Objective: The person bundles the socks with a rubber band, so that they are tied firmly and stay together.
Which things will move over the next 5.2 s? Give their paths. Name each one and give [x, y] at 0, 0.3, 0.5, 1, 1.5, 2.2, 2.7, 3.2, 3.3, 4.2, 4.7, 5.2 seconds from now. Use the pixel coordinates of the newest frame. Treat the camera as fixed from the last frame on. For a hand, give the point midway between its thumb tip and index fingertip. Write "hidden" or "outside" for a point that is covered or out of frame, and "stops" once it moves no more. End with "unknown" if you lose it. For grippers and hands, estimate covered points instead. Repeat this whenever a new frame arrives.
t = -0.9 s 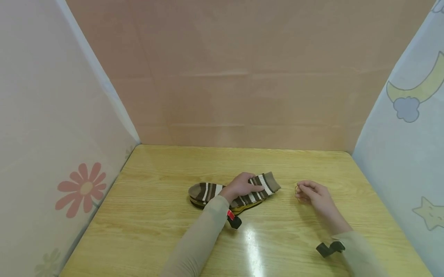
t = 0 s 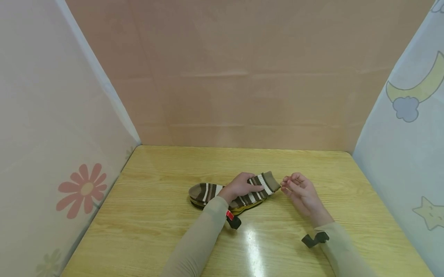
thin rubber band: [283, 184] [283, 182] [283, 182] [284, 184] [288, 182] [280, 182] [272, 180] [267, 178] [266, 178] [259, 182] stops
right hand: [295, 184] [293, 182] [293, 180] [292, 178] [297, 172] [283, 176] [273, 173] [267, 172] [266, 173] [258, 182] stops

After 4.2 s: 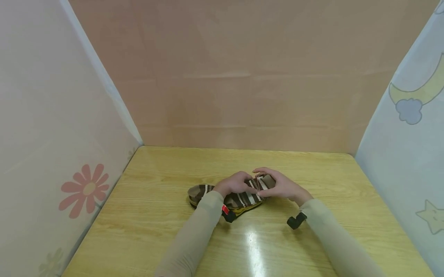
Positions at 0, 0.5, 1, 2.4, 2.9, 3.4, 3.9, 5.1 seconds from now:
left hand: [261, 192] [262, 184] [262, 186] [261, 183] [257, 178] [272, 186] [266, 183] [262, 193]
right hand: [259, 183] [259, 183] [258, 185] [269, 179] [271, 177] [272, 177] [271, 179] [260, 182]

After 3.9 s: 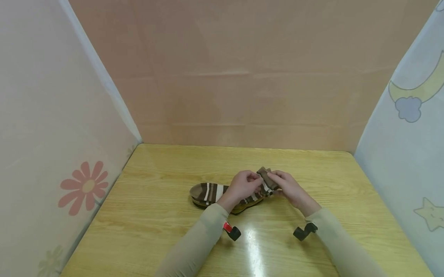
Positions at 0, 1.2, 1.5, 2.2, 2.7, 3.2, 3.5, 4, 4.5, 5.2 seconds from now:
thin rubber band: [262, 184] [253, 186] [253, 186] [255, 187] [258, 190] [260, 192] [259, 191] [257, 186] stops
left hand: [266, 181] [262, 191] [257, 187] [255, 186] [255, 185] [255, 186] [254, 185] [253, 183] [252, 184] [256, 188]
right hand: [271, 177] [260, 180] [259, 182] [260, 192] [269, 197] [274, 204] [270, 197] [263, 177] [261, 173] [257, 180]

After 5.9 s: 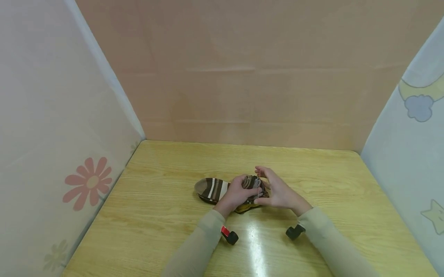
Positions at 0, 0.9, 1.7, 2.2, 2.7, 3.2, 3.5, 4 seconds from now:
left hand: [264, 186] [265, 184] [268, 192] [267, 194] stops
right hand: [259, 185] [262, 182] [263, 189] [265, 191] [265, 192] [270, 190] [274, 185] [281, 187]

